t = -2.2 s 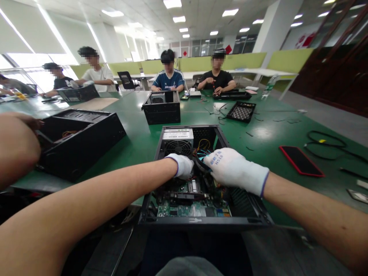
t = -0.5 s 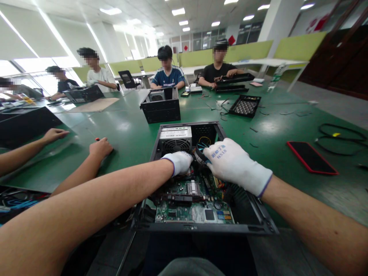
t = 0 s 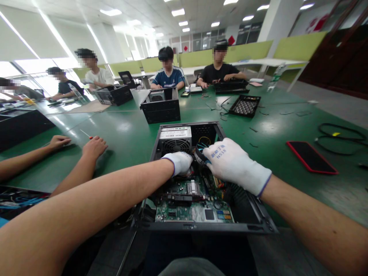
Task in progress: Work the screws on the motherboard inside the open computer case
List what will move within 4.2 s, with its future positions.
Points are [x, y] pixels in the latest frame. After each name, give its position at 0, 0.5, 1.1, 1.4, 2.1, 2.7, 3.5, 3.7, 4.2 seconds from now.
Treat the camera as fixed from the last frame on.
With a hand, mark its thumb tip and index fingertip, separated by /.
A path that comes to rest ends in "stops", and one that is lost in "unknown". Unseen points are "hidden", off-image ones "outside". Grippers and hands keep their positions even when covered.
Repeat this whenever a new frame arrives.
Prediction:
black computer case with green motherboard: [197, 182] [197, 182] [197, 182] [188, 180] [106, 156] [53, 148] stops
black computer case with green-label fan: [161, 106] [161, 106] [161, 106] [161, 106] [161, 106] [159, 107] [173, 150] [183, 164] [187, 182]
CPU cooler with teal fan: [201, 156] [201, 156] [203, 168] [203, 168] [203, 168] hidden hidden hidden hidden
right hand: [208, 161]/[210, 160] [207, 162]/[209, 159] [212, 175]/[214, 157] [227, 165]/[218, 152] [134, 129]/[139, 127] [161, 110]/[164, 105] [185, 179]/[194, 171] [193, 206]/[202, 197] [197, 214]/[202, 209]

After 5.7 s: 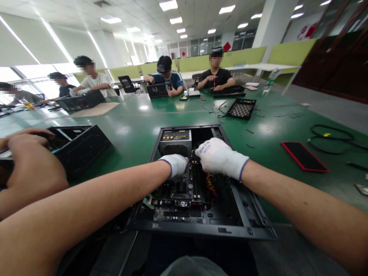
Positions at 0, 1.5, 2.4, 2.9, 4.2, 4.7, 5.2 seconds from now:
black computer case with green-label fan: [198, 184] [198, 184] [198, 184] [198, 184] [153, 179] [102, 168] [64, 149]
black computer case with blue fan: [158, 90] [158, 90] [158, 90] [158, 90] [158, 90] [158, 90] [160, 120]
small blue-handled tool: hidden hidden hidden hidden hidden [143, 206] [149, 187]
left hand: [181, 177]/[186, 168] [183, 173]/[185, 168] [181, 181]/[189, 169] [179, 180]/[185, 171] [142, 203]/[153, 195] [147, 202]/[148, 196] [149, 182]/[151, 180]
right hand: [203, 163]/[202, 161] [203, 161]/[203, 162] [202, 161]/[202, 160] [203, 162]/[203, 162] [187, 157]/[195, 140] [128, 141]/[135, 131] [155, 123]/[156, 117]

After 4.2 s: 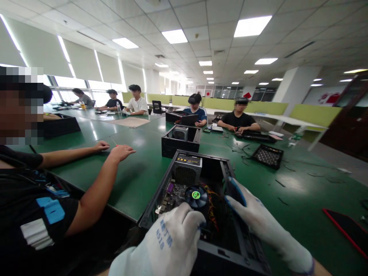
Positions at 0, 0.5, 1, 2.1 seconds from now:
black computer case with green-label fan: [198, 207] [134, 177] [111, 151] [111, 151]
black computer case with blue fan: [182, 142] [182, 142] [181, 144] [226, 210]
small blue-handled tool: hidden [173, 233] [171, 212] hidden
left hand: [193, 230]/[202, 225] [180, 231]/[179, 223] [173, 207]/[174, 205] [211, 231]/[205, 233]
right hand: [227, 194]/[230, 177] [166, 159]/[171, 151] [185, 148]/[187, 143] [247, 274]/[264, 275]

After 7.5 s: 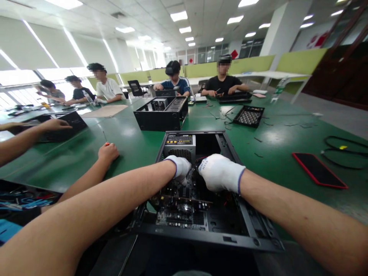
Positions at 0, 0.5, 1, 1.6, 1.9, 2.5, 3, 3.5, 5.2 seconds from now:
black computer case with blue fan: [202, 192] [202, 192] [188, 186] [131, 167] [82, 147] stops
black computer case with red card: [162, 113] [162, 113] [162, 113] [162, 113] [162, 113] [160, 115] [167, 124] [182, 146] [203, 182]
small blue-handled tool: hidden hidden hidden [144, 210] [150, 189] [148, 188] [147, 187] [138, 189] [168, 222]
left hand: [158, 167]/[159, 161] [180, 179]/[180, 179] [148, 213]/[152, 206] [138, 182]/[145, 179] [150, 185]/[151, 183] [67, 129]/[59, 139] [146, 179]/[148, 180] [142, 184]/[143, 186] [173, 212]/[170, 218]

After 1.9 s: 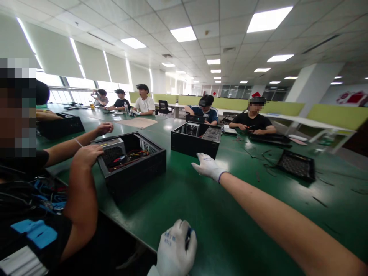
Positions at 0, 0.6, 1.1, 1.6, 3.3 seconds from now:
black computer case with red card: [196, 140] [195, 140] [206, 153] [236, 190] outside
small blue-handled tool: [188, 236] [187, 234] [185, 232] [177, 234] outside
left hand: [189, 230]/[189, 226] [121, 139]/[111, 146] [185, 220]/[186, 221] [184, 228]/[182, 230] outside
right hand: [192, 163]/[197, 154] [196, 143]/[199, 139] [208, 158]/[214, 153] [260, 224]/[262, 210] unknown

